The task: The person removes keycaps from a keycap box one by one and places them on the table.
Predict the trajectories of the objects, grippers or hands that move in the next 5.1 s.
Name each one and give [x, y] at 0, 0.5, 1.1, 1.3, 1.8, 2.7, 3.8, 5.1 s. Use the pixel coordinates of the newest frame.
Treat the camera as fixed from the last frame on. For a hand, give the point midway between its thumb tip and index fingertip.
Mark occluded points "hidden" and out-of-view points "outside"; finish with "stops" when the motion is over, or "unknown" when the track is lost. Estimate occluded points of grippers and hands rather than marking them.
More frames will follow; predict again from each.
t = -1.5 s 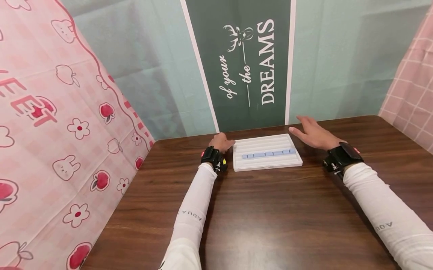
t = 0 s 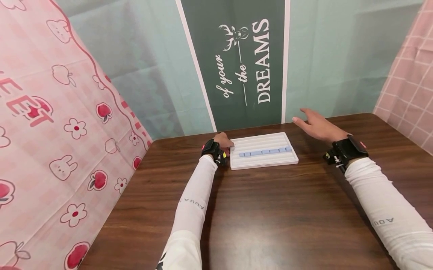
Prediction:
right hand: [305, 113] [312, 110] [307, 115] [302, 121] [298, 132] [296, 142] [293, 148] [292, 150]

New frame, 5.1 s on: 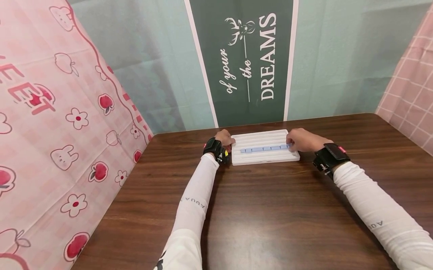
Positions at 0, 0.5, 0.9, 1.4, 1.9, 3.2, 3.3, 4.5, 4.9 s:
light blue keycap: [290, 146] [291, 143] [291, 142] [290, 140] [293, 139] [305, 118] [305, 117] [257, 142] [248, 157]
right hand: [295, 148] [297, 145] [297, 142] [296, 140] [297, 139] [311, 117] [311, 117] [260, 145] [252, 158]

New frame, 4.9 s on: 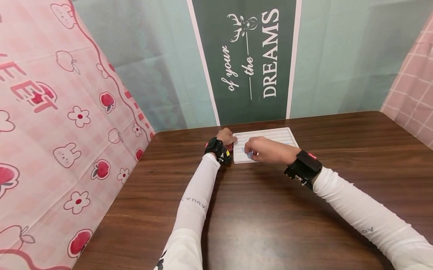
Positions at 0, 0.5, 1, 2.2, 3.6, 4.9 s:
light blue keycap: [250, 155] [243, 164] [240, 166] stops
right hand: [254, 156] [248, 165] [244, 167] [243, 165] [242, 161] [249, 172]

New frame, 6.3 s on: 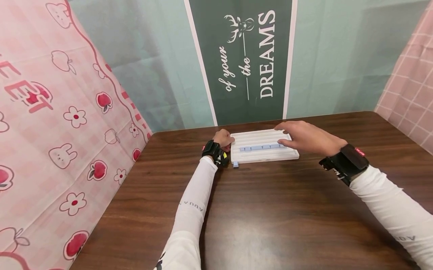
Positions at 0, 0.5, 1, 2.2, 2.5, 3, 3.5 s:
right hand: [283, 138] [286, 139] [286, 139] [288, 146] stops

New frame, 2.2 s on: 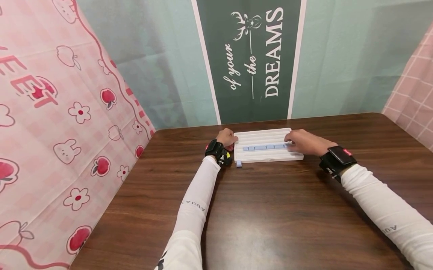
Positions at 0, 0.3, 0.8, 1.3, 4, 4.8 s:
light blue keycap: [287, 146] [287, 145] [286, 146] [287, 146] [299, 137] hidden
right hand: [293, 146] [292, 147] [291, 148] [292, 148] [304, 140] unknown

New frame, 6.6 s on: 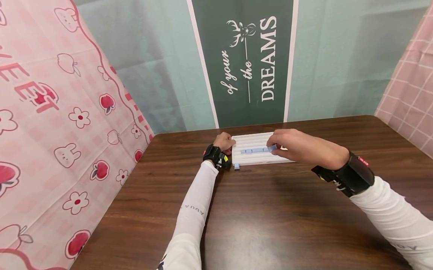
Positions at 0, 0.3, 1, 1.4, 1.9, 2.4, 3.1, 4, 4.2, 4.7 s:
light blue keycap: [272, 149] [270, 150] [267, 152] [266, 149] [258, 153] [249, 160] [243, 167] stops
right hand: [277, 153] [275, 154] [272, 156] [270, 153] [262, 157] [254, 164] [248, 169] stops

